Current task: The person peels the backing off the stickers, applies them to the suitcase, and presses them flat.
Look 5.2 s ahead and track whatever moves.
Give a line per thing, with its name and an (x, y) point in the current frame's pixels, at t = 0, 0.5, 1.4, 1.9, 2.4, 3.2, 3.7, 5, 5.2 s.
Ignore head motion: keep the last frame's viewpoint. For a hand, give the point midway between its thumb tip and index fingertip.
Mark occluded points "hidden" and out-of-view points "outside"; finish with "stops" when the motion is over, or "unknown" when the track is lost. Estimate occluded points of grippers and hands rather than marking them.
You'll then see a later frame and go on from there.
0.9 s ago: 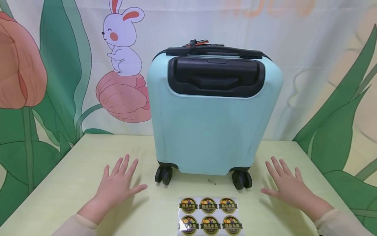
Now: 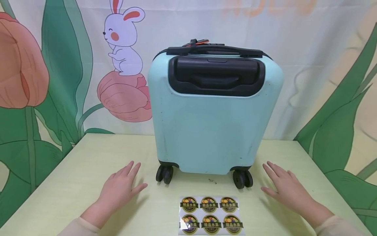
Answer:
left hand: (147, 169) (150, 171) (160, 177) (167, 185) (174, 191) (180, 193) (180, 191) (182, 190) (184, 189)
right hand: (257, 172) (255, 171) (243, 174) (233, 179) (221, 185) (213, 189) (210, 194) (198, 198) (196, 197)

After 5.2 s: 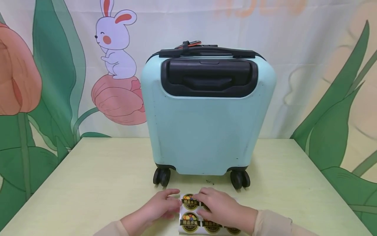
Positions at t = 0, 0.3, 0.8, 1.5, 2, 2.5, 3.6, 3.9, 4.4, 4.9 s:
white sticker backing sheet: (210, 214) (211, 213) (212, 212) (212, 212) (211, 208) (211, 206) (211, 205) (211, 205) (212, 204) (209, 204)
round black and gold fruit sticker: (190, 201) (191, 200) (193, 198) (193, 197) (192, 192) (192, 193) (192, 193) (192, 192) (192, 192) (196, 190)
round black and gold fruit sticker: (190, 222) (190, 220) (192, 219) (192, 217) (192, 213) (194, 212) (195, 211) (196, 212) (196, 212) (192, 214)
left hand: (182, 191) (183, 189) (187, 194) (189, 195) (189, 193) (189, 192) (190, 191) (191, 192) (188, 194) (185, 196)
right hand: (194, 199) (192, 197) (190, 197) (190, 197) (191, 195) (190, 194) (191, 192) (192, 190) (194, 187) (196, 183)

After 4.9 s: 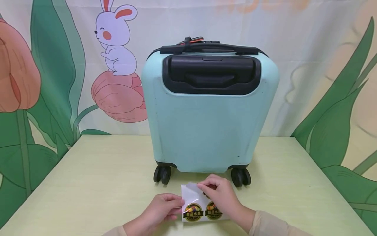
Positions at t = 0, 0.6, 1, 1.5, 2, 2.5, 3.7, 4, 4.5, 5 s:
round black and gold fruit sticker: (197, 188) (200, 181) (201, 182) (199, 182) (198, 182) (195, 172) (192, 163) (190, 150) (178, 128) (169, 114)
left hand: (186, 194) (182, 197) (177, 197) (186, 181) (193, 179) (189, 176) (183, 165) (174, 151) (153, 116) (150, 104)
right hand: (196, 181) (203, 173) (204, 174) (201, 177) (199, 180) (198, 176) (200, 163) (198, 152) (189, 131) (181, 118)

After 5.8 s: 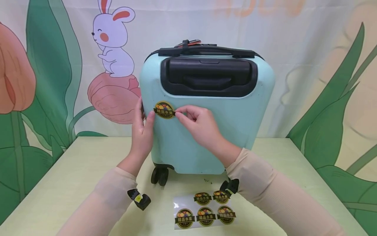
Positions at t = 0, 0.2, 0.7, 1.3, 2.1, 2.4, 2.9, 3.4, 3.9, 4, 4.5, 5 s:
left hand: (152, 103) (153, 103) (154, 100) (153, 100) (153, 100) (149, 104) (169, 116) (169, 119) (172, 125) (173, 119) (179, 123) (179, 118)
right hand: (176, 115) (176, 115) (177, 115) (177, 115) (178, 115) (196, 101) (208, 98) stops

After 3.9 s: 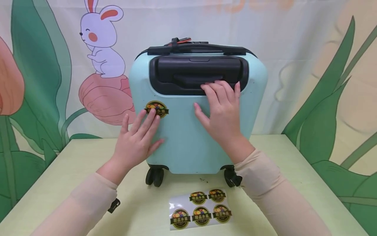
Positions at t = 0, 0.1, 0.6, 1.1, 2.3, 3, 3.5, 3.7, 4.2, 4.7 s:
left hand: (165, 126) (165, 119) (171, 124) (171, 118) (172, 118) (170, 133) (167, 137) (161, 126) (168, 152) (170, 170)
right hand: (199, 97) (199, 97) (199, 97) (199, 97) (199, 97) (198, 97) (199, 97) (199, 97) (199, 103) (194, 148)

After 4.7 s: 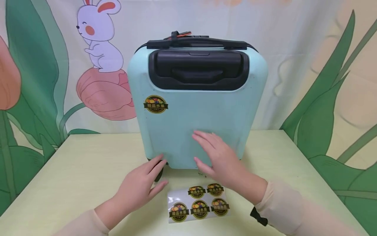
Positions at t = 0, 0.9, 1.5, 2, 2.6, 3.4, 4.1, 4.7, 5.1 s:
white sticker backing sheet: (199, 202) (199, 202) (198, 201) (198, 198) (200, 195) (203, 199) (200, 193) stops
round black and gold fruit sticker: (179, 212) (179, 212) (179, 212) (180, 206) (183, 200) (184, 198) (184, 193) stops
left hand: (170, 166) (170, 203) (172, 211) (173, 207) (177, 203) (180, 199) (183, 194) stops
right hand: (193, 144) (194, 195) (188, 206) (185, 203) (183, 200) (181, 199) (181, 193) stops

